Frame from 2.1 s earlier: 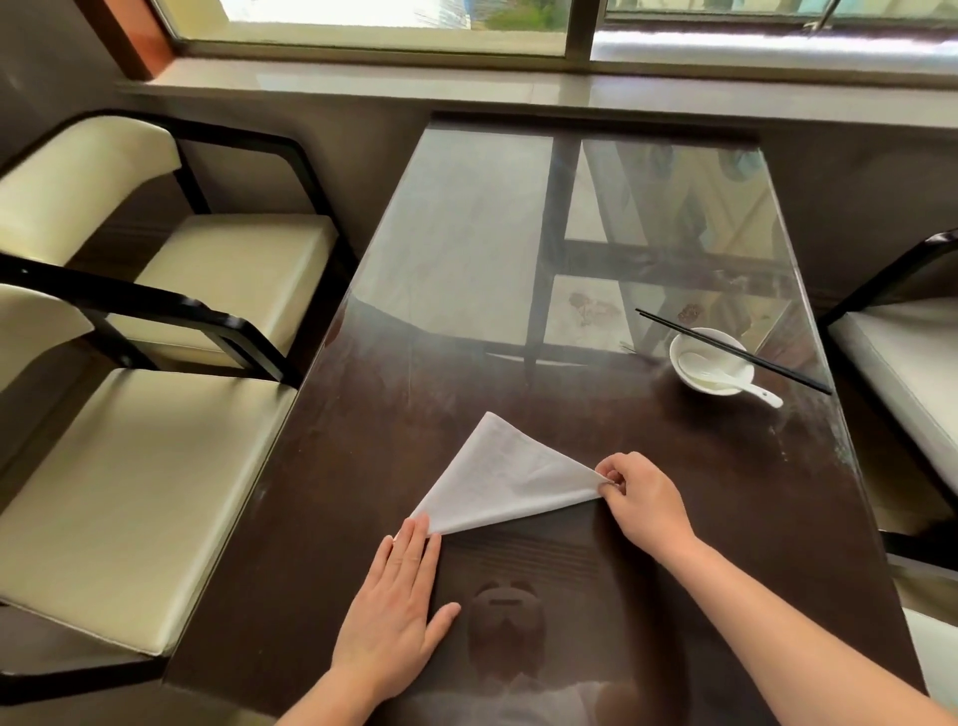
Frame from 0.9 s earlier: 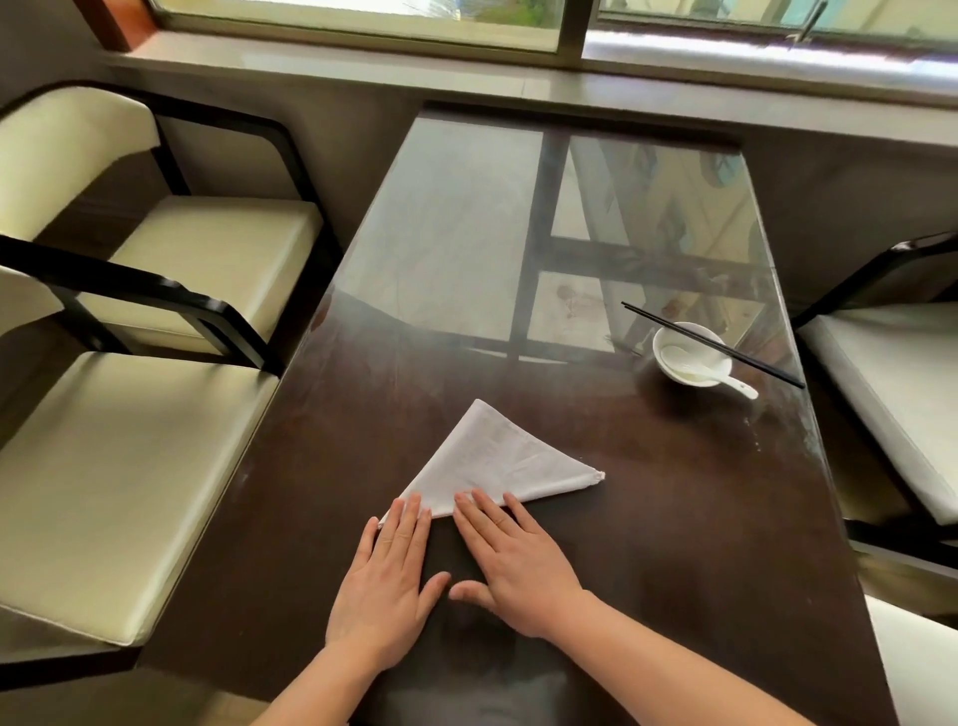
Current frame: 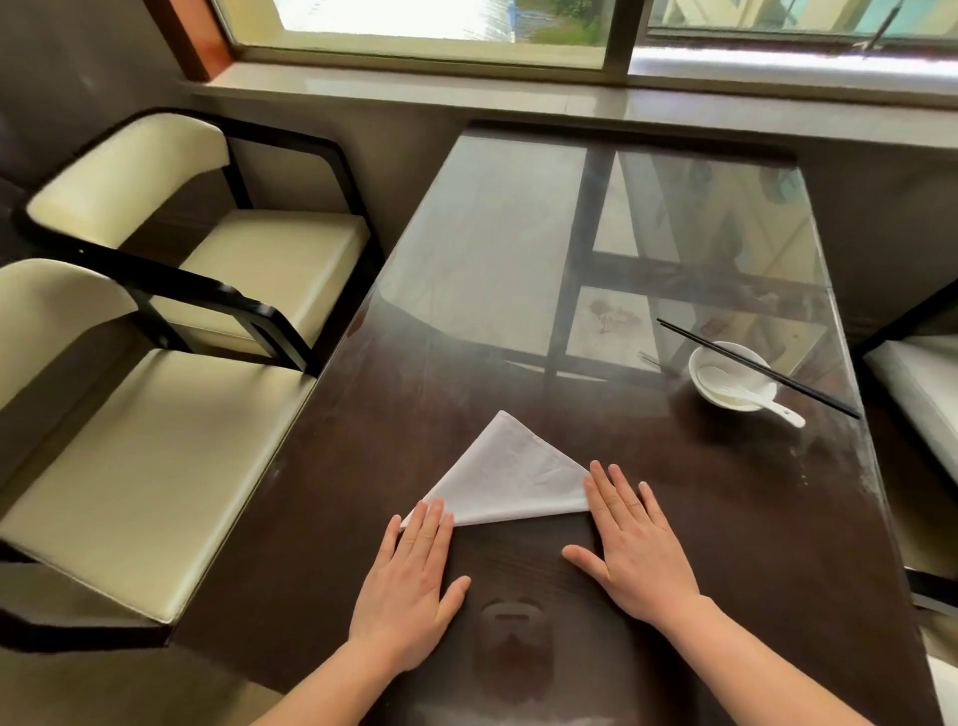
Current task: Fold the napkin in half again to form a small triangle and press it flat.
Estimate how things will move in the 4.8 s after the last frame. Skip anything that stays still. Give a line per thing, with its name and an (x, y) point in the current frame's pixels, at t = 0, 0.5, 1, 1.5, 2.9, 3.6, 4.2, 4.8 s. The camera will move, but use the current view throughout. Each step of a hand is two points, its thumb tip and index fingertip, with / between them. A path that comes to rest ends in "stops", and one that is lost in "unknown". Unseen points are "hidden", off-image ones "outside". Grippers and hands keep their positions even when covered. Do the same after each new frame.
left hand: (469, 571)/(449, 507) (526, 475)/(505, 421) (526, 465)/(501, 414) (447, 499)/(408, 453) (460, 550)/(427, 495) (464, 545)/(428, 486) (508, 443)/(485, 397) (433, 515)/(398, 473)
right hand: (565, 542)/(591, 474) (563, 543)/(591, 481) (562, 544)/(592, 483) (565, 544)/(592, 481) (427, 574)/(429, 482) (570, 530)/(598, 464) (564, 531)/(595, 472) (569, 524)/(594, 462)

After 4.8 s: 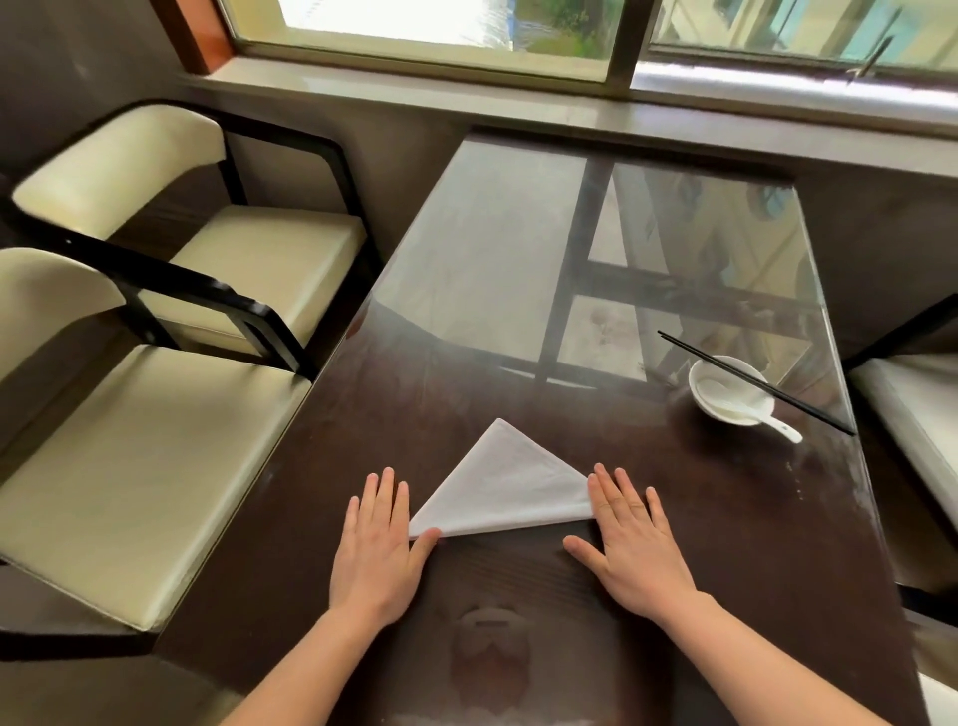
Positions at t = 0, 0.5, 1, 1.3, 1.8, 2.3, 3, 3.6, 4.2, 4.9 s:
white folded cloth napkin: (501, 485) (505, 488) (505, 485) (508, 485) (515, 490) (552, 489) (633, 494) (719, 512) (737, 497) (732, 486)
left hand: (433, 523)/(397, 480) (440, 513)/(407, 508) (425, 518)/(413, 519) (423, 510)/(421, 509) (420, 505)/(418, 499) (453, 482)/(452, 471) (526, 468)/(529, 462) (603, 483)/(610, 477) (630, 482)/(639, 479) (629, 472)/(635, 474)
right hand: (570, 535)/(594, 472) (577, 489)/(605, 480) (577, 502)/(619, 505) (586, 503)/(614, 503) (610, 518)/(616, 519) (647, 528)/(651, 527) (731, 550)/(736, 555) (820, 575)/(826, 582) (829, 552)/(836, 556) (820, 537)/(825, 544)

